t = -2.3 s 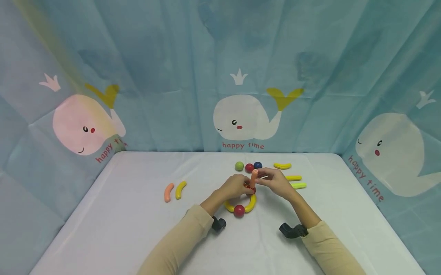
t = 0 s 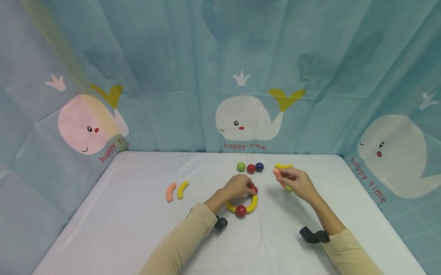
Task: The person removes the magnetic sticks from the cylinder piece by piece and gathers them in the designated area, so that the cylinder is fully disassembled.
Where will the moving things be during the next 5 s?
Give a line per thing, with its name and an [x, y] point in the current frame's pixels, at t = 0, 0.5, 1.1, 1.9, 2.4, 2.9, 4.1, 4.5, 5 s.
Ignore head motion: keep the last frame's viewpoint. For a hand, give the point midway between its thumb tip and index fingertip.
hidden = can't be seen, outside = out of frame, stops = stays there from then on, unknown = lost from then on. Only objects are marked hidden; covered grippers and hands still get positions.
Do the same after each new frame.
straight orange magnetic stick: [280, 178] [295, 187] [297, 196] [303, 197] stops
red magnetic ball: [240, 212] [240, 212] [240, 212] [240, 212] [240, 212] [240, 212] [241, 211] [245, 213] [268, 205]
curved yellow magnetic stick: [231, 207] [231, 207] [231, 207] [231, 207] [231, 207] [231, 207] [229, 204] [231, 207] [258, 217]
blue magnetic ball: hidden hidden hidden hidden [228, 189] [227, 187] [229, 188] [228, 190] [242, 211]
left hand: [251, 192] [251, 192] [251, 192] [246, 186] [225, 189] [226, 189] [228, 189] [228, 194] [240, 214]
right hand: [273, 177] [290, 190] [291, 198] [281, 189] [241, 184] [230, 188] [248, 193] [247, 193] [243, 189]

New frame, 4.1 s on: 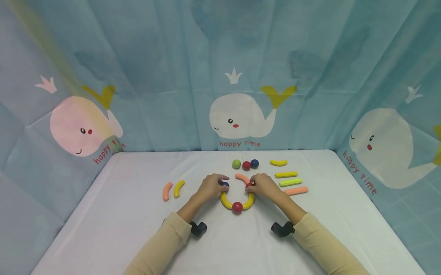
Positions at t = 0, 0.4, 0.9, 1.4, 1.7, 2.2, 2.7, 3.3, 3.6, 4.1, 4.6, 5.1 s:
curved orange magnetic stick: [243, 177] [241, 177] [232, 183] [229, 191] [232, 190] [232, 189] [229, 188] [202, 184] [193, 185] [190, 187] stops
red magnetic ball: [249, 186] [249, 184] [245, 183] [241, 188] stops
curved yellow magnetic stick: [249, 202] [252, 200] hidden hidden hidden hidden hidden hidden hidden hidden hidden [252, 188]
red magnetic ball: [237, 208] [242, 209] [263, 201] stops
curved yellow magnetic stick: [225, 201] [227, 204] [254, 212] [258, 215] stops
blue magnetic ball: [225, 186] [224, 187] [239, 207] [244, 215] stops
left hand: [224, 186] [224, 191] [236, 210] [240, 216] [229, 194] [228, 192] [227, 192] [200, 185] [190, 185] [183, 191] [184, 187] [220, 185]
right hand: [244, 190] [243, 190] [239, 186] [235, 190] [235, 190] [235, 190] [235, 190] [236, 190] [236, 190] [236, 190] [237, 190] [247, 190]

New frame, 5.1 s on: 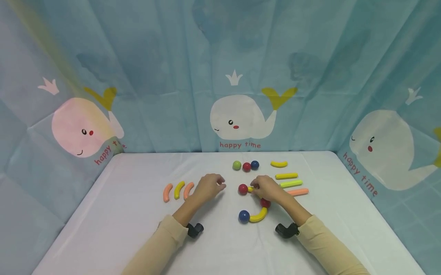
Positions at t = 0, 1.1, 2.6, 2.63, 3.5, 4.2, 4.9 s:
red magnetic ball: [243, 189] [243, 188] [226, 164] stops
left hand: [220, 186] [242, 191] [222, 163] [222, 164] [223, 162] [251, 191] [250, 197]
right hand: [247, 191] [249, 193] [248, 194] [248, 194] [252, 194] [259, 205] [259, 205]

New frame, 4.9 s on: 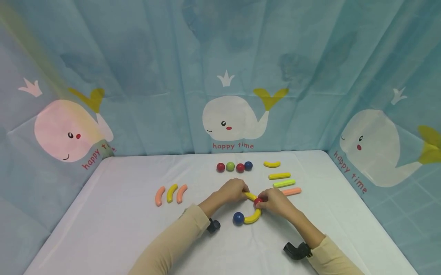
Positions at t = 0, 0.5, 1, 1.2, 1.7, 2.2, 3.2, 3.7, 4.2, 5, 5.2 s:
curved yellow magnetic stick: [249, 196] [249, 196] [230, 185] [213, 184] [198, 189] [195, 189] [192, 192] stops
red magnetic ball: [258, 202] [259, 203] [258, 202] [258, 203] [258, 202] [258, 202] [258, 203] [258, 203] [258, 202] [261, 181] [261, 175]
left hand: [244, 198] [243, 199] [224, 189] [207, 189] [189, 194] [185, 194] [199, 194] [244, 221] [248, 225] stops
right hand: [253, 206] [253, 206] [254, 205] [254, 206] [254, 206] [254, 206] [253, 205] [253, 205] [253, 206] [257, 183] [256, 176]

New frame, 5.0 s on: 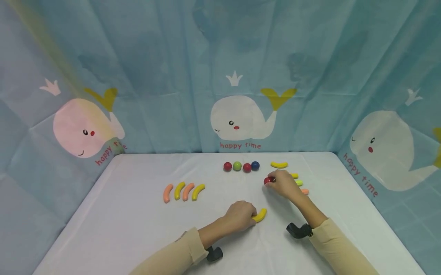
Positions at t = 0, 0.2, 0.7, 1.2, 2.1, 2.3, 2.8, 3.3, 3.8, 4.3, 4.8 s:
red magnetic ball: [268, 181] [267, 175] [265, 166] stops
blue magnetic ball: hidden hidden hidden hidden hidden hidden hidden [243, 215] [243, 215] [236, 211] [221, 180]
left hand: [252, 224] [252, 224] [252, 224] [252, 224] [252, 224] [252, 224] [249, 222] [243, 219] [243, 219] [235, 214] [220, 182]
right hand: [263, 183] [263, 176] [260, 167] [258, 166] [260, 165] [260, 165] [268, 167] [256, 208] [252, 224] stops

